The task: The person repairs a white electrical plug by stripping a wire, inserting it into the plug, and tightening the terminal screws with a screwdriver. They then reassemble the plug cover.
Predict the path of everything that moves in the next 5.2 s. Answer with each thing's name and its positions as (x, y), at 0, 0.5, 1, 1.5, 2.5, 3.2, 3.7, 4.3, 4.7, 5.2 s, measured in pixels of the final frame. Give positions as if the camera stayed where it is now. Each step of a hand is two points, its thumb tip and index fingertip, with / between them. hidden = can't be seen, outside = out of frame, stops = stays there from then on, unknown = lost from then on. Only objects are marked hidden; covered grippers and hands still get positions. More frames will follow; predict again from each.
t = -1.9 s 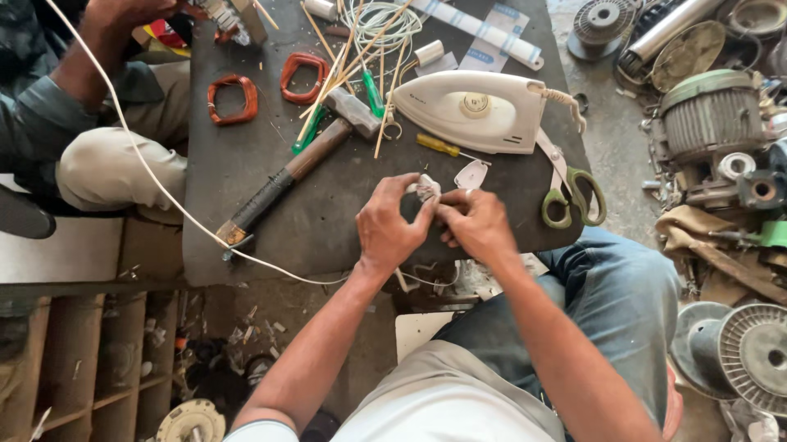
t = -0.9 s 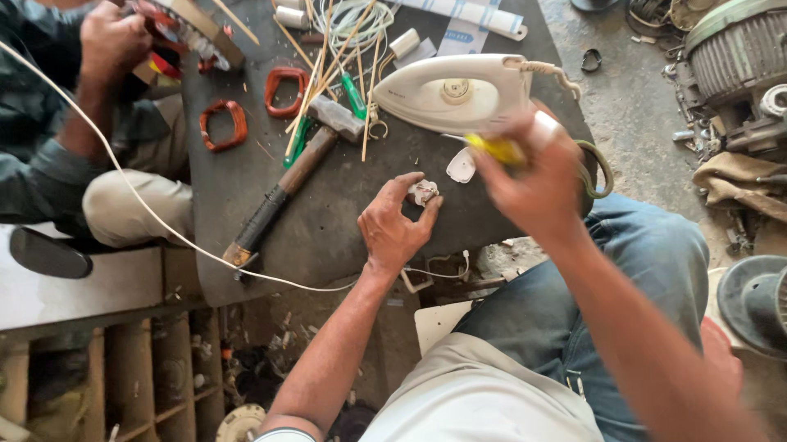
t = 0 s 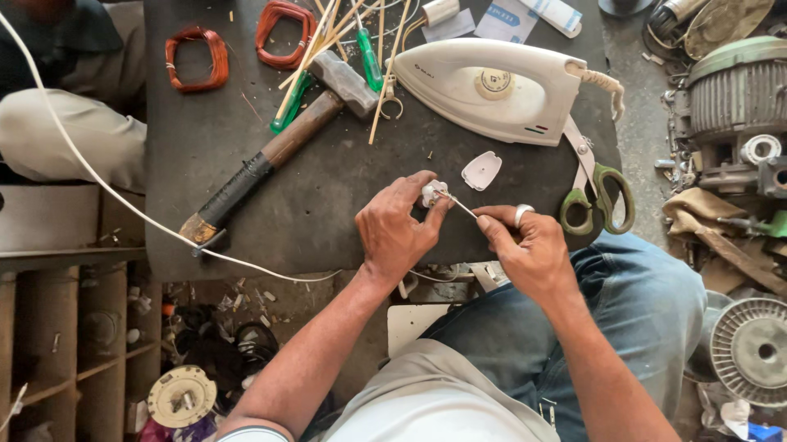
yellow-handled screwdriver: (477, 217) (476, 202) (475, 209) (479, 214) (482, 228) (466, 232) (460, 228) (458, 228) (467, 235) (518, 218)
left hand: (446, 198)/(433, 175) (448, 196)/(435, 171) (447, 197)/(434, 176) (447, 197)/(432, 177) (449, 201)/(431, 174) (449, 203)/(435, 175) (448, 203)/(435, 175) (447, 202)/(434, 176) (449, 203)/(435, 177) (458, 214)/(440, 177)
right hand: (483, 221)/(477, 215) (474, 206)/(474, 198) (472, 221)/(477, 209) (473, 216)/(477, 206) (473, 225)/(477, 210) (463, 233)/(466, 225) (458, 235)/(465, 224) (460, 230)/(467, 225) (459, 236)/(468, 224) (485, 218)/(486, 196)

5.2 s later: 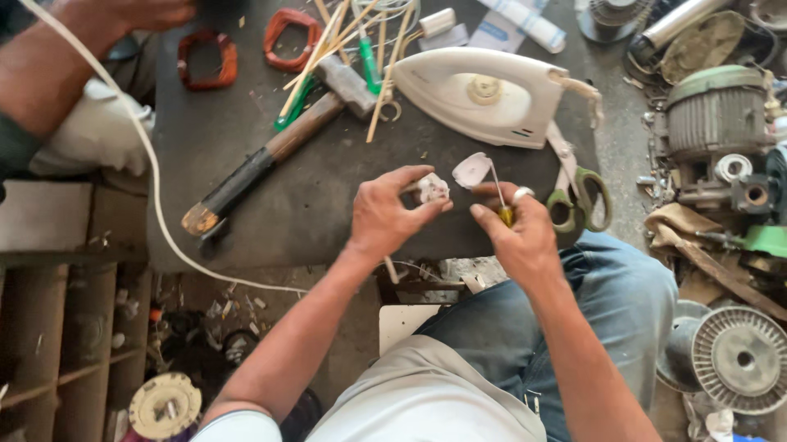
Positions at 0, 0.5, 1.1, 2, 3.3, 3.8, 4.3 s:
white plug body: (432, 189) (490, 221) (519, 233) (535, 231) (527, 233) stops
yellow-handled screwdriver: (504, 207) (532, 231) (552, 250) (563, 247) (559, 254) (551, 263) (546, 262)
iron's braided power cord: (391, 270) (460, 214) (470, 228) (485, 240) (493, 245) stops
left hand: (449, 205)/(433, 171) (490, 234)/(498, 208) (501, 217)/(509, 210) (515, 239)/(516, 224) (500, 246)/(506, 237) (489, 235)/(486, 241) (491, 240)/(491, 246)
right hand: (474, 210)/(475, 191) (501, 249)/(494, 201) (512, 256)/(530, 218) (518, 252)/(551, 218) (511, 252)/(551, 222) (507, 250)/(549, 229) (509, 246)/(547, 235)

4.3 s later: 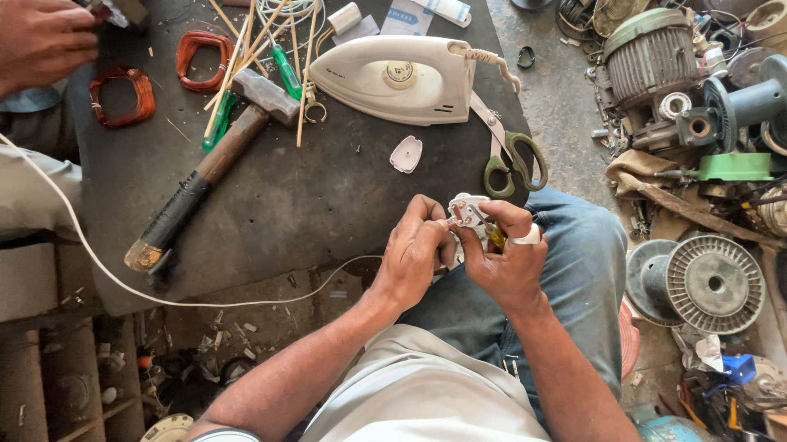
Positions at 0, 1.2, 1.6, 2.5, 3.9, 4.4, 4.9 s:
white plug body: (469, 211) (488, 202) (503, 198) (496, 209) (477, 216) stops
yellow-handled screwdriver: (494, 231) (518, 217) (533, 213) (527, 220) (507, 220) (504, 226) (502, 229)
iron's braided power cord: (445, 226) (449, 246) (447, 242) (456, 234) (446, 234) (447, 237) (448, 240)
left hand: (437, 221)/(440, 226) (452, 259)/(452, 220) (460, 250)/(463, 206) (458, 246)/(463, 201) (460, 239)/(459, 225) stops
right hand: (458, 223)/(488, 204) (477, 219)/(517, 188) (490, 215)/(530, 185) (482, 231)/(516, 189) (463, 238)/(485, 197) (463, 238)/(481, 201) (462, 239)/(478, 203)

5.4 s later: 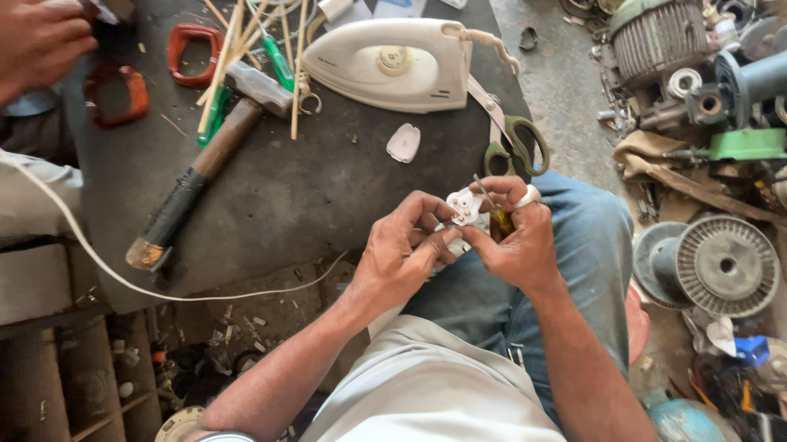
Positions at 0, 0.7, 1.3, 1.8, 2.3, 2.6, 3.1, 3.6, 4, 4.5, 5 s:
white plug body: (465, 205) (465, 163) (455, 132) (465, 128) stops
yellow-handled screwdriver: (499, 216) (486, 178) (465, 150) (360, 138) (390, 153) stops
iron's braided power cord: (441, 228) (383, 192) (376, 229) (378, 235) (384, 234) (399, 202) (438, 224) (448, 220) (445, 228) (371, 216) (375, 188)
left hand: (450, 234)/(448, 218) (395, 196)/(389, 181) (362, 171)/(337, 161) (360, 176)/(347, 188) (388, 191)/(363, 185) (406, 205)/(377, 197) (443, 237)/(405, 220) (451, 234)/(424, 211) (446, 251)/(443, 229) (338, 155)/(331, 147) (342, 4)/(337, 13)
right hand: (461, 228)/(481, 189) (461, 181)/(476, 148) (450, 157)/(451, 128) (369, 161)/(369, 142) (414, 177)/(398, 166) (422, 184)/(404, 178) (467, 208)/(453, 210) (473, 198)/(465, 201) (464, 212)/(459, 212) (413, 279)/(410, 229) (546, 223)/(548, 196)

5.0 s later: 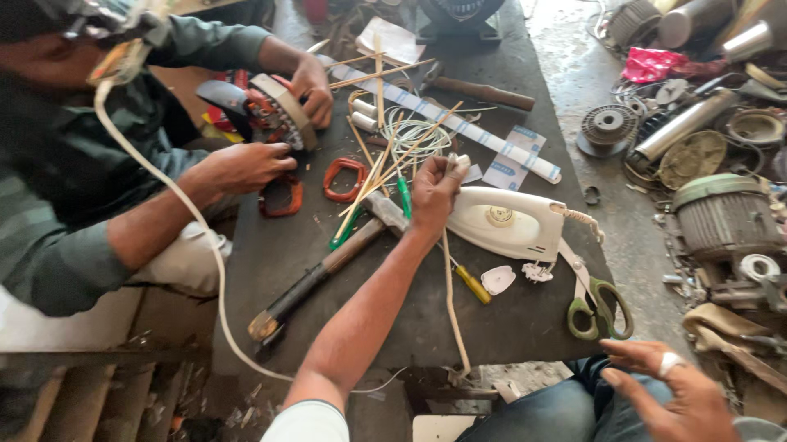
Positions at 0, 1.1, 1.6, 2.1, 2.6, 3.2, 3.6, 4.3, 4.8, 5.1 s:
green-handled scissors: (590, 292) (590, 292) (590, 292) (590, 292) (590, 292) (590, 292) (590, 292) (590, 292) (600, 312) (611, 386)
iron's braided power cord: (451, 301) (455, 270) (458, 279) (467, 274) (472, 285) (472, 293) (465, 295) (474, 298) stops
coil of thin white wire: (416, 138) (404, 106) (418, 92) (443, 128) (472, 140) (471, 139) (460, 138) (464, 135) (466, 139) (461, 134)
left hand: (461, 162)/(455, 166) (465, 167)/(451, 186) (462, 164)/(456, 176) (484, 183)/(479, 163) (492, 175)/(482, 161) (485, 177)/(485, 173) (485, 180)/(479, 176) (515, 205)/(518, 193) (510, 199)/(514, 192) (510, 197)/(512, 187)
right hand: (609, 377)/(612, 350) (460, 122)/(460, 118) (515, 67)/(510, 70) (568, 163)/(536, 152) (572, 182)/(544, 173) (667, 268)/(661, 251) (580, 176)/(569, 147) (608, 255)/(617, 245) (601, 345)/(622, 339) (587, 420)/(606, 416)

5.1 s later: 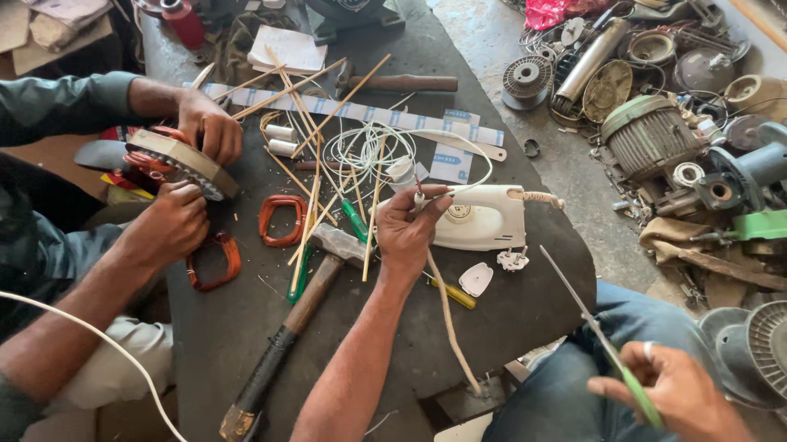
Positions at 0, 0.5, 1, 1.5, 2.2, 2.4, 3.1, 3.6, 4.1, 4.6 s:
green-handled scissors: (607, 346) (465, 250) (494, 282) (440, 152) (550, 209) stops
iron's braided power cord: (448, 319) (447, 318) (435, 313) (447, 325) (621, 384) (628, 414) (609, 423) (601, 424) stops
short white wire piece: hidden hidden hidden (445, 196) (658, 378) (687, 409) (664, 411) (661, 419) (657, 422) (664, 429)
left hand: (446, 202)/(444, 191) (438, 199)/(435, 191) (400, 184)/(400, 185) (448, 208)/(430, 182) (645, 403)/(639, 375) (660, 419)/(654, 396) (647, 426)/(640, 403) (639, 427)/(629, 416) (647, 435)/(643, 420) (639, 435)/(637, 425)
right hand: (598, 388)/(614, 375) (463, 283)/(464, 284) (473, 274)/(488, 262) (460, 153)/(458, 123) (689, 393)/(698, 385) (721, 417)/(722, 405) (698, 418)/(696, 405) (685, 427)/(686, 414) (677, 428)/(682, 419) (680, 431)/(680, 414)

